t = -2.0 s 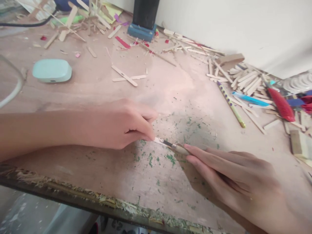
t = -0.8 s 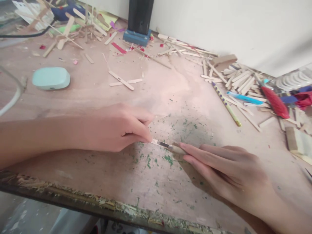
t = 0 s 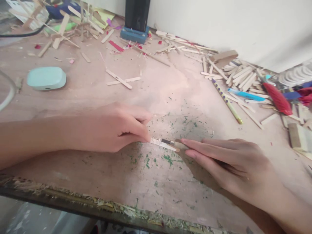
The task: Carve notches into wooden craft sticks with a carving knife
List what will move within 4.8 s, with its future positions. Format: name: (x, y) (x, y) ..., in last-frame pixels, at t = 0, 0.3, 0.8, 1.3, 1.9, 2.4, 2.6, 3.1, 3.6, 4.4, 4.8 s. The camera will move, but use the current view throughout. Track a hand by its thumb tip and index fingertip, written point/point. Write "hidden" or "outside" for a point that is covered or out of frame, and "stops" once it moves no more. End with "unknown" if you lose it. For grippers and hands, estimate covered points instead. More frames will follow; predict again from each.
wooden-handled carving knife: (181, 146) (184, 146) (184, 147) (183, 147) (183, 147) (181, 147) (181, 148) (179, 147) (177, 148) (175, 149) (180, 150)
wooden craft stick: (163, 145) (164, 146) (163, 146) (164, 146) (164, 147) (163, 146) (163, 146) (164, 146) (162, 148) (163, 147) (157, 141)
left hand: (139, 127)/(140, 146) (139, 127)/(138, 147) (138, 128)/(139, 148) (138, 128)/(138, 147) (139, 128)/(139, 147) (139, 127)/(140, 146) (140, 128)/(141, 146) (141, 127)/(144, 147) (141, 127)/(143, 147) (136, 126)/(140, 146) (154, 218)/(160, 197)
right hand: (187, 149)/(174, 144) (191, 146)/(178, 144) (191, 150)/(178, 146) (191, 151)/(178, 146) (190, 152)/(177, 145) (187, 153)/(174, 146) (187, 152)/(173, 145) (185, 153)/(173, 146) (183, 153)/(173, 146) (179, 155)/(171, 145) unknown

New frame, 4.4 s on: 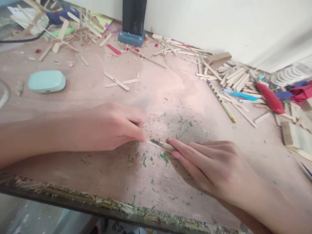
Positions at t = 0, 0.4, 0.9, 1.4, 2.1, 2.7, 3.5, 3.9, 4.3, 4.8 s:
wooden-handled carving knife: (171, 148) (176, 149) (183, 150) (182, 147) (180, 143) (178, 141) (177, 140) (172, 140) (175, 140) (180, 142)
wooden craft stick: (158, 146) (153, 141) (153, 141) (153, 141) (151, 137) (151, 136) (152, 137) (151, 137) (157, 144) (156, 148)
left hand: (133, 126)/(137, 146) (150, 215)/(157, 195) (163, 214)/(168, 170) (136, 177)/(149, 163) (123, 169)/(139, 151) (108, 167)/(138, 151) (106, 166)/(140, 150) (109, 163)/(141, 150) (116, 163)/(141, 152) (112, 168)/(133, 162)

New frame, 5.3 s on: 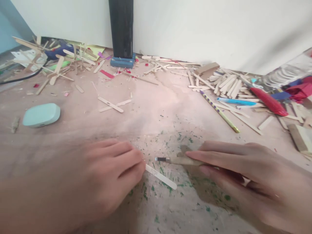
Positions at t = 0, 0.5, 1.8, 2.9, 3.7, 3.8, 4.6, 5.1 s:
wooden-handled carving knife: (187, 161) (188, 162) (177, 179) (170, 179) (169, 179) (168, 179) (175, 179) (175, 179)
left hand: (134, 172)/(138, 177) (139, 158)/(138, 169) (142, 163)/(138, 180) (137, 164)/(135, 182) (139, 165)/(137, 180) (138, 164)/(137, 180) (139, 162)/(136, 179) (135, 161)/(132, 182)
right hand: (197, 174)/(180, 156) (194, 161)/(175, 159) (196, 184)/(174, 183) (192, 183)/(158, 177) (193, 177)/(165, 186) (194, 178)/(167, 189) (206, 187)/(176, 188) (201, 186)/(174, 184)

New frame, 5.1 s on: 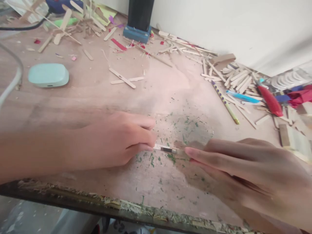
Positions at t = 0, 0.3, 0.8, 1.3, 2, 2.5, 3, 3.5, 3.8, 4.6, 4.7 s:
left hand: (144, 136)/(140, 154) (143, 138)/(137, 153) (144, 137)/(137, 152) (144, 137)/(136, 153) (149, 134)/(137, 153) (152, 133)/(141, 154) (151, 134)/(139, 153) (149, 137)/(140, 152) stops
right hand: (207, 159)/(182, 156) (195, 161)/(179, 166) (212, 149)/(174, 151) (198, 155)/(172, 151) (190, 158)/(173, 153) (196, 160)/(172, 151) (195, 157)/(176, 150) (195, 157)/(177, 149) (191, 157)/(175, 149) (191, 154)/(175, 152) (193, 154)/(174, 153)

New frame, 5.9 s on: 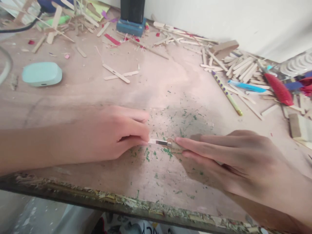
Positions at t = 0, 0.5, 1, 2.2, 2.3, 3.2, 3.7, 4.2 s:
left hand: (141, 132)/(136, 147) (140, 131)/(133, 147) (140, 130)/(133, 147) (141, 130)/(136, 147) (141, 131)/(136, 148) (146, 130)/(137, 149) (149, 127)/(140, 151) (149, 127)/(142, 149)
right hand: (188, 154)/(171, 144) (188, 150)/(172, 145) (188, 159)/(172, 145) (184, 151)/(169, 141) (184, 149)/(169, 140) (185, 148)/(166, 142) (184, 147)/(162, 137) (184, 148)/(166, 140)

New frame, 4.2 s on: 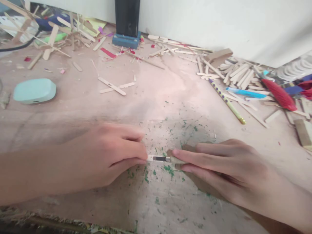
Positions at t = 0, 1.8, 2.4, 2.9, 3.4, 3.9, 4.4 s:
wooden-handled carving knife: (179, 161) hidden hidden (196, 137) (188, 163) (180, 163) (180, 158)
left hand: (146, 143)/(140, 166) (164, 160)/(161, 151) unknown

